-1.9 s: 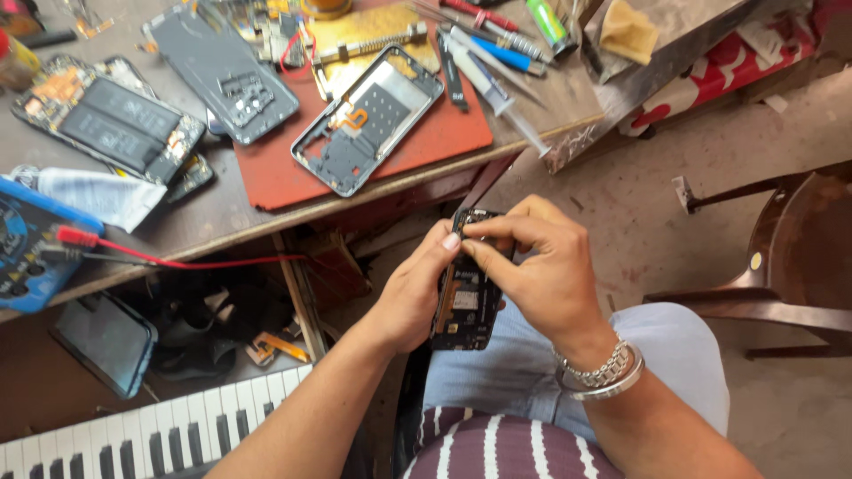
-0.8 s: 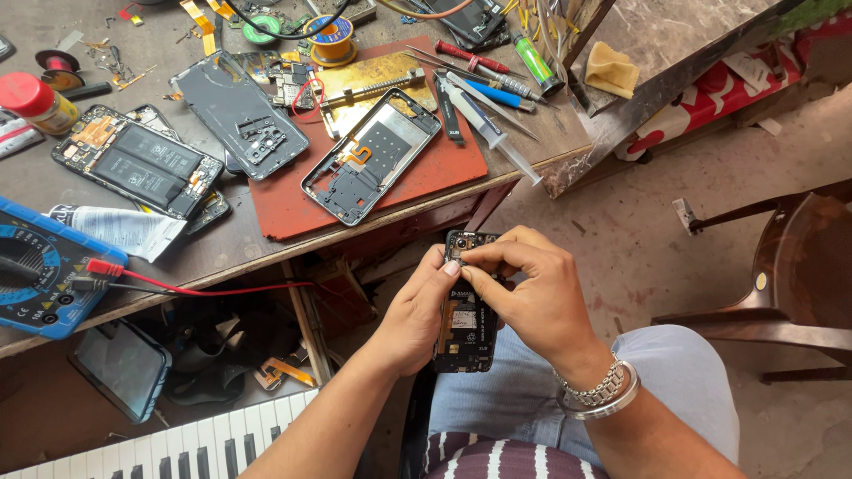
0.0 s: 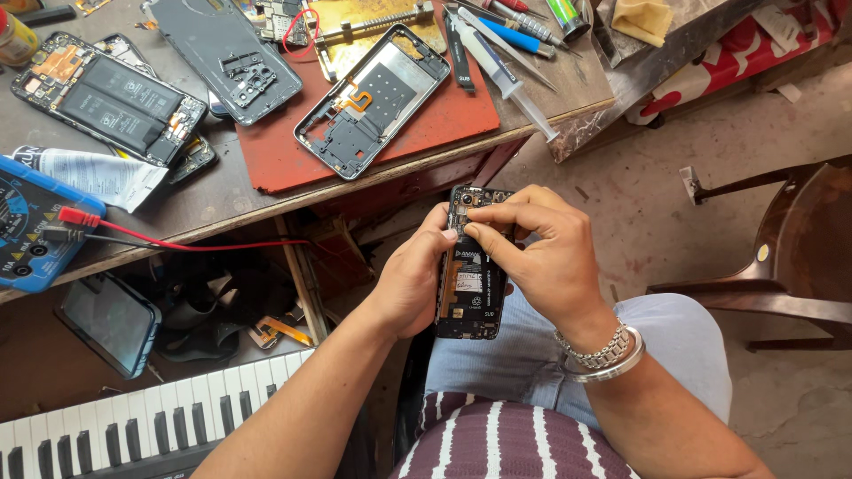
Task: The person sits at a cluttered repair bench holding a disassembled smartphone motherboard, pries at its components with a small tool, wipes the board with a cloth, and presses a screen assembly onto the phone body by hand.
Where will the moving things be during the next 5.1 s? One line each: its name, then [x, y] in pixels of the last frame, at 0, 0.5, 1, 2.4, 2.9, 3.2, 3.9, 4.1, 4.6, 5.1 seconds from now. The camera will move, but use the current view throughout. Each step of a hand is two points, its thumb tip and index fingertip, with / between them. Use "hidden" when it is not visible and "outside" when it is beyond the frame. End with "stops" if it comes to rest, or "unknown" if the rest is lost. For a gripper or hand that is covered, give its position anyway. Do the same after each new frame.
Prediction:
left hand: [453, 230]/[486, 206] [457, 228]/[483, 211] [454, 222]/[476, 224] [459, 222]/[477, 214] [462, 238]/[482, 201] stops
right hand: [474, 229]/[474, 207] [474, 230]/[471, 209] [470, 233]/[468, 212] [474, 236]/[479, 215] [513, 22]/[498, 6] outside outside outside outside [540, 43]/[535, 29]

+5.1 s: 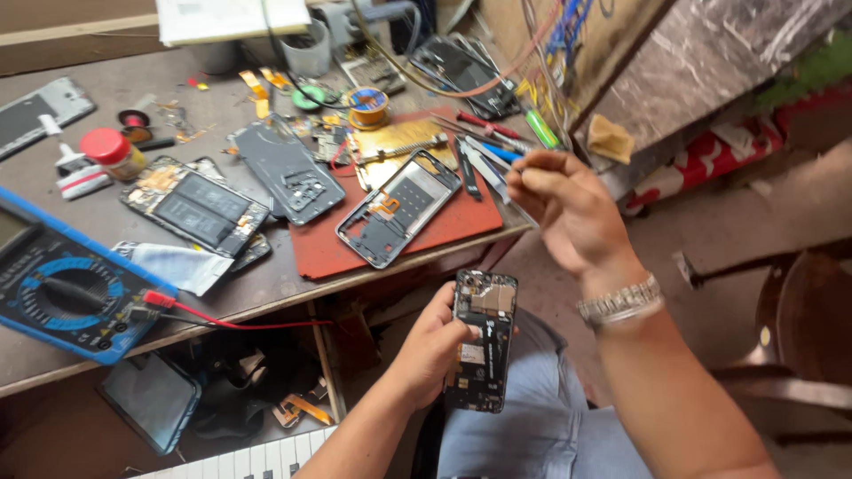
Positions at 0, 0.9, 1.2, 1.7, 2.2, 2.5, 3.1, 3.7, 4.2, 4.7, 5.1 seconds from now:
opened smartphone with exposed motherboard: [481, 341] [483, 347] [484, 347] [483, 349] [487, 354] stops
left hand: [475, 331]/[491, 292] [476, 338]/[485, 298] [476, 339]/[486, 297] [478, 342]/[488, 299] [484, 343]/[494, 308] [475, 331]/[493, 312] [469, 316]/[491, 317] stops
right hand: [534, 171]/[529, 160] [520, 305]/[504, 290] [516, 310]/[503, 296] [510, 311]/[505, 296] [488, 316]/[488, 296] [485, 315]/[486, 295] [481, 321]/[481, 299] [483, 321]/[484, 298] [484, 311]/[495, 302] stops

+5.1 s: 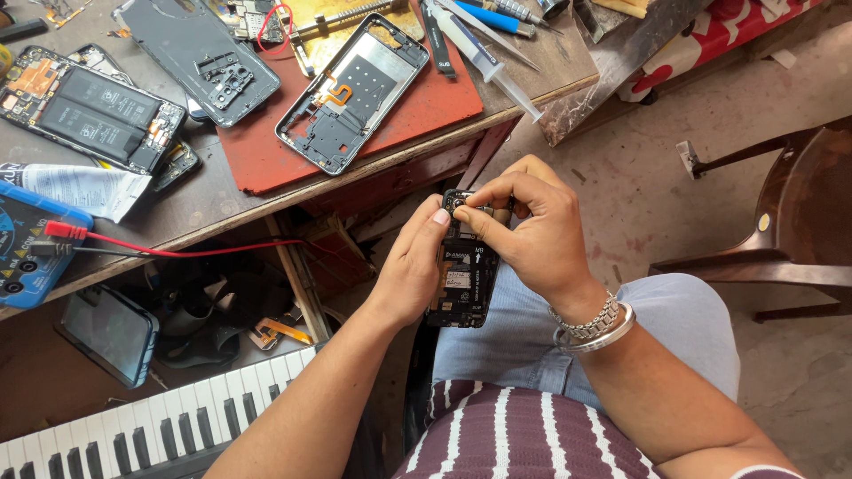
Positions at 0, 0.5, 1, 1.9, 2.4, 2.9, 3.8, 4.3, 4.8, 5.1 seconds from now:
left hand: [444, 211]/[469, 220] [442, 210]/[465, 222] [441, 208]/[463, 220] [434, 207]/[463, 211] [434, 206]/[455, 219] [435, 212]/[466, 212] [465, 239]/[470, 198] stops
right hand: [462, 212]/[476, 201] [461, 214]/[473, 204] [461, 216]/[472, 205] [489, 201]/[488, 195] [481, 206]/[481, 200] [482, 201]/[486, 194] outside outside outside outside

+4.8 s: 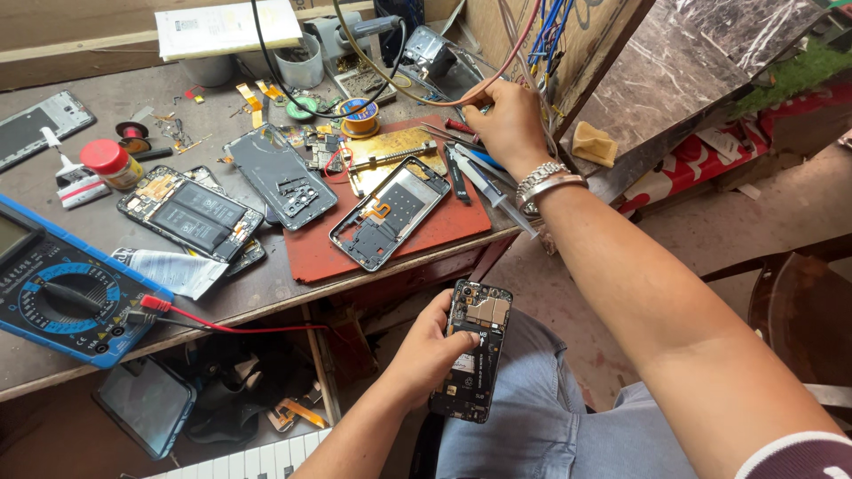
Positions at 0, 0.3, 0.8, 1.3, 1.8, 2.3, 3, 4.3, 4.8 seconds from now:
black plastic phone midframe: [446, 77] [426, 115] [418, 143] [428, 144] stops
right hand: [466, 108]/[466, 99] [457, 142]/[458, 136] [449, 173]/[451, 165] [480, 112]/[480, 108] [496, 111]/[492, 102] [493, 104]/[491, 101] [518, 186]/[508, 179] outside/[621, 475] [578, 343]/[584, 325]

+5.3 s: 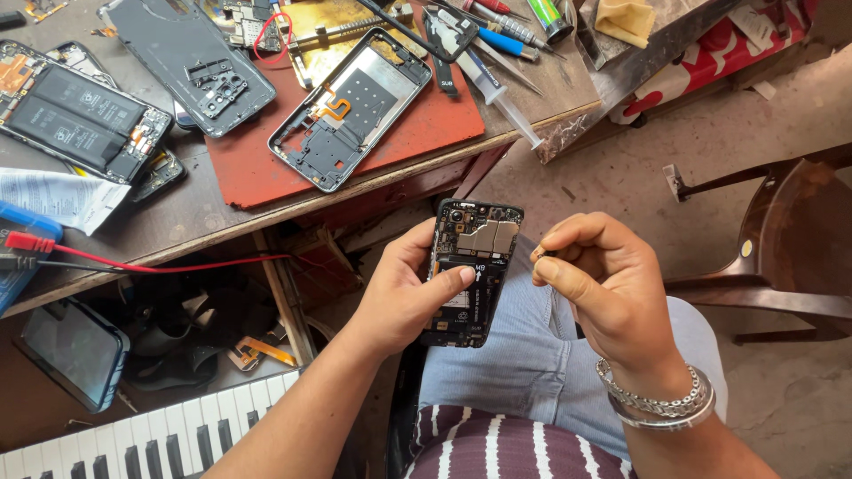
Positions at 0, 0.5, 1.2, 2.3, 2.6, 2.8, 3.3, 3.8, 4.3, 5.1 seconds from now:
opened smartphone with exposed motherboard: [469, 273] [471, 279] [465, 282] [464, 287] stops
tiny black camera module: [539, 254] [525, 247] [492, 229] [488, 231] hidden hidden hidden hidden hidden hidden
left hand: [473, 275]/[481, 233] [475, 275]/[486, 232] [473, 278]/[486, 237] [477, 284]/[490, 242] [478, 287]/[490, 243] [478, 288]/[492, 244] [478, 288]/[493, 246] [480, 290]/[494, 248] [480, 291]/[492, 250] [473, 281]/[488, 241]
right hand: [550, 267]/[553, 244] [537, 255]/[536, 231] [506, 240]/[503, 216] [498, 233]/[498, 216] [501, 234]/[501, 226] [504, 233]/[503, 226] [506, 227]/[498, 221] [501, 241]/[501, 227] [495, 241]/[499, 226] [532, 33]/[523, 25]

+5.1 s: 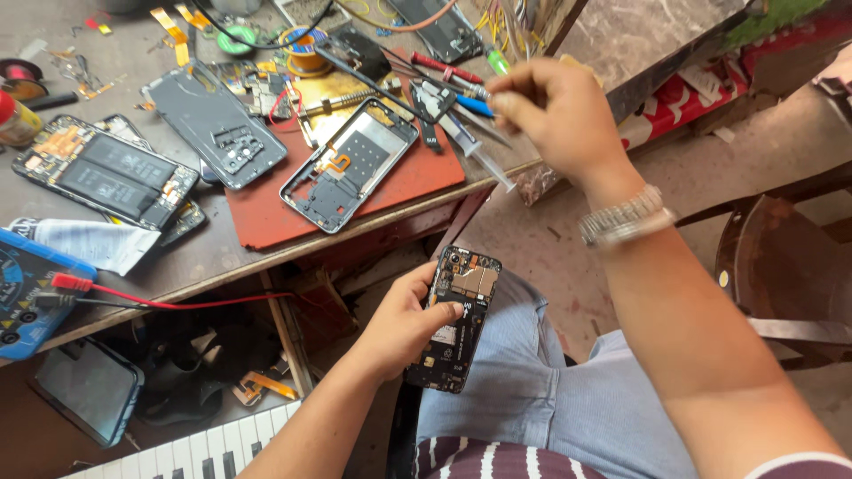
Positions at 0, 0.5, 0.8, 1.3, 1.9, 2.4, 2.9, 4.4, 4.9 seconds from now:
left hand: [461, 311]/[473, 275] [461, 307]/[474, 272] [462, 307]/[474, 274] [462, 308]/[474, 278] [459, 305]/[473, 271] [459, 309]/[472, 272] [458, 306]/[470, 268] [446, 294]/[467, 267] [453, 303]/[472, 278]
right hand: [499, 102]/[492, 96] [465, 11]/[459, 15] [465, 6]/[461, 11] [463, 9]/[458, 7] [446, 21]/[446, 17] [491, 103]/[498, 97] [523, 197]/[534, 182] [473, 270]/[481, 258] [476, 276]/[470, 266]

